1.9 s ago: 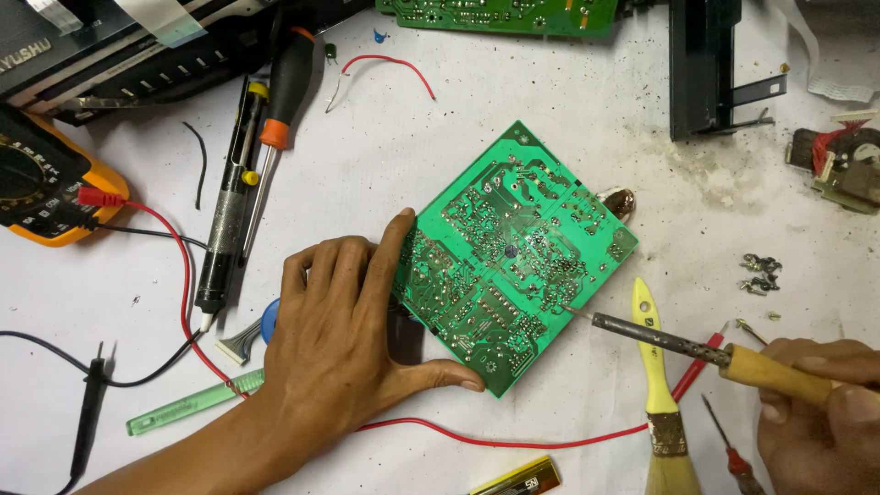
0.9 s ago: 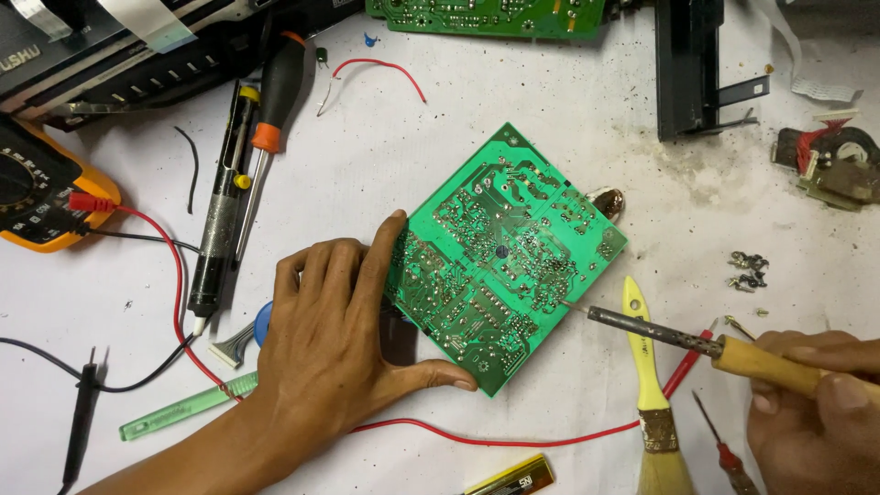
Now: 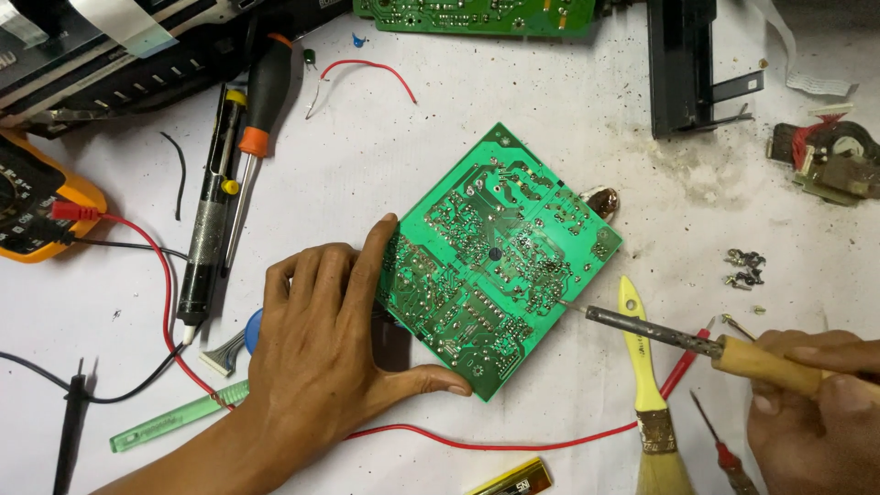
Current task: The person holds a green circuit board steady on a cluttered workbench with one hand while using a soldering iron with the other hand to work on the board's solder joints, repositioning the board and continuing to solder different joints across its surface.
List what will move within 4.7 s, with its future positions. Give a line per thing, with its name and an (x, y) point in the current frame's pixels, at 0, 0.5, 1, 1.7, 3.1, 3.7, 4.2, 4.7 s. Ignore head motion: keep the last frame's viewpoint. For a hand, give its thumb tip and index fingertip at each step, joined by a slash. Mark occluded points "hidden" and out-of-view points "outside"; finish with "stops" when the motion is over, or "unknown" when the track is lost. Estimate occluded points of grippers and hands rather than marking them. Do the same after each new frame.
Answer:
soldering iron with wooden handle: (725, 353) (734, 353) (720, 352) (728, 355) (711, 352) (711, 352) (705, 355) (719, 356)
right hand: (780, 355)/(797, 417) (817, 363)/(797, 377) (796, 363)/(771, 410) (825, 356)/(794, 370) (790, 382)/(749, 410) (780, 378)/(778, 379) (793, 373)/(749, 429) (777, 379)/(775, 408)

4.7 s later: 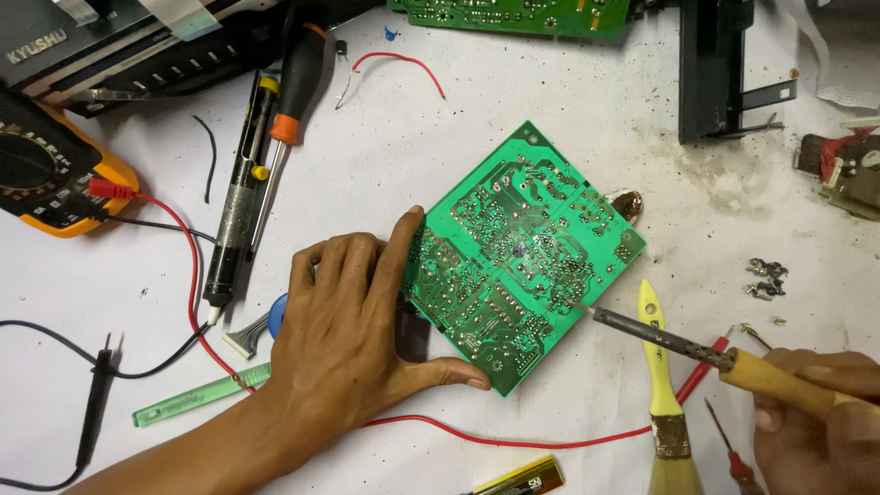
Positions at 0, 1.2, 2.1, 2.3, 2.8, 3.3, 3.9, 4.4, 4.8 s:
soldering iron with wooden handle: (734, 366) (724, 380) (730, 380) (722, 376) (714, 377) (726, 375) (712, 374) (731, 377) (711, 374)
right hand: (793, 391)/(791, 420) (754, 390)/(790, 406) (766, 394)/(803, 385) (761, 393)/(784, 424) (765, 388)/(784, 373) (761, 394)/(797, 373) (823, 393)/(788, 389) (756, 392)/(798, 397) (815, 389)/(791, 390)

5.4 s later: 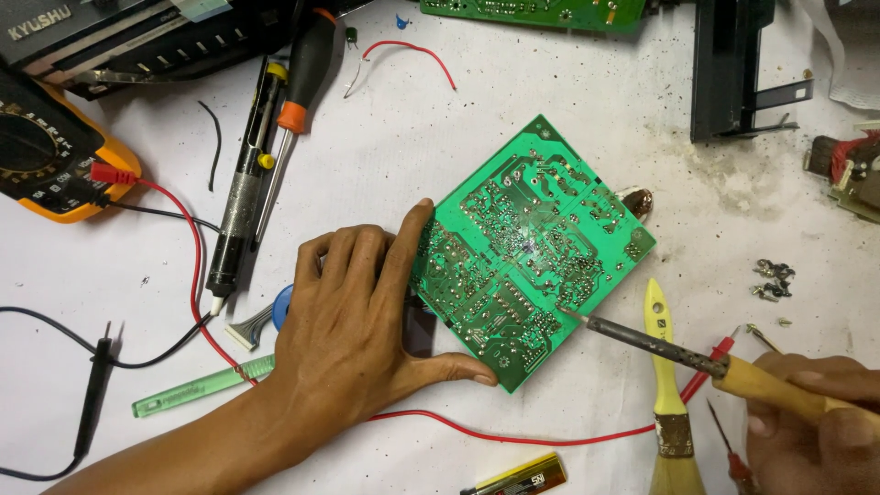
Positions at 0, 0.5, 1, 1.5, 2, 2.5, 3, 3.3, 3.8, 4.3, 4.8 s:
soldering iron with wooden handle: (727, 374) (716, 382) (715, 381) (722, 380) (713, 383) (724, 384) (715, 384) (717, 385) (714, 386) (712, 387) (716, 396)
right hand: (778, 386)/(781, 451) (835, 421)/(794, 394) (831, 415)/(792, 396) (778, 396)/(802, 383) (756, 401)/(786, 392) (808, 406)/(799, 387) (792, 401)/(789, 389) (836, 419)/(794, 394) (782, 406)/(788, 391) (779, 408)/(787, 392) (825, 427)/(794, 397)

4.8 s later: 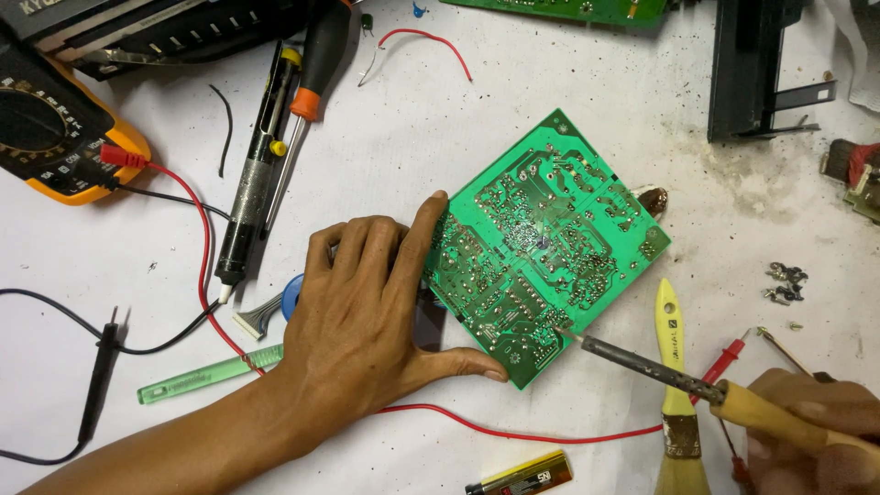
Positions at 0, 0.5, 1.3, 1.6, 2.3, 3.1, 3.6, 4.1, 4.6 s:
soldering iron with wooden handle: (725, 399) (728, 387) (723, 388) (720, 390) (720, 389) (730, 386) (726, 383) (706, 389) (701, 389)
right hand: (836, 433)/(804, 403) (753, 425)/(792, 404) (750, 410)/(792, 409) (827, 426)/(800, 405) (784, 409)/(797, 401) (794, 407)/(808, 391) (817, 433)/(808, 392) (831, 443)/(788, 388) (820, 434)/(779, 394)

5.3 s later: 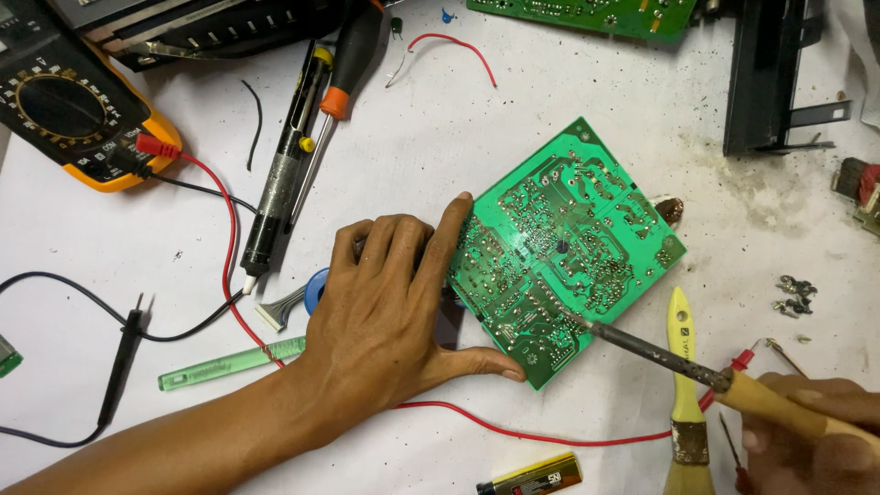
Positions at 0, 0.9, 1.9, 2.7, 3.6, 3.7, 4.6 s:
soldering iron with wooden handle: (730, 388) (709, 380) (705, 372) (701, 363) (701, 365) (718, 358) (693, 359)
right hand: (863, 445)/(807, 395) (810, 402)/(783, 391) (815, 406)/(784, 382) (810, 405)/(770, 373) (806, 405)/(774, 378) (734, 358)/(757, 372) (794, 404)/(763, 376)

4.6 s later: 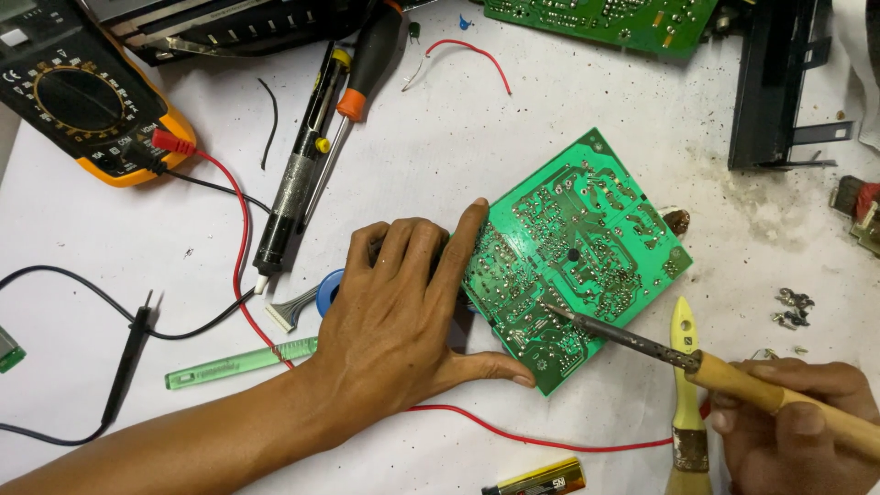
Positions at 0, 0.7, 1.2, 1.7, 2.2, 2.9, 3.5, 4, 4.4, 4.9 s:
soldering iron with wooden handle: (698, 367) (699, 359) (695, 363) (742, 352) (766, 388) (733, 410) (732, 412) (741, 413) (735, 419) (732, 419)
right hand: (799, 413)/(766, 385) (799, 410)/(763, 381) (788, 396)/(760, 385) (764, 371)/(768, 369) (782, 391)/(811, 398) (855, 456)/(813, 413) (848, 452)/(803, 414) (845, 452)/(812, 414) (854, 458)/(804, 421) (849, 461)/(806, 418)

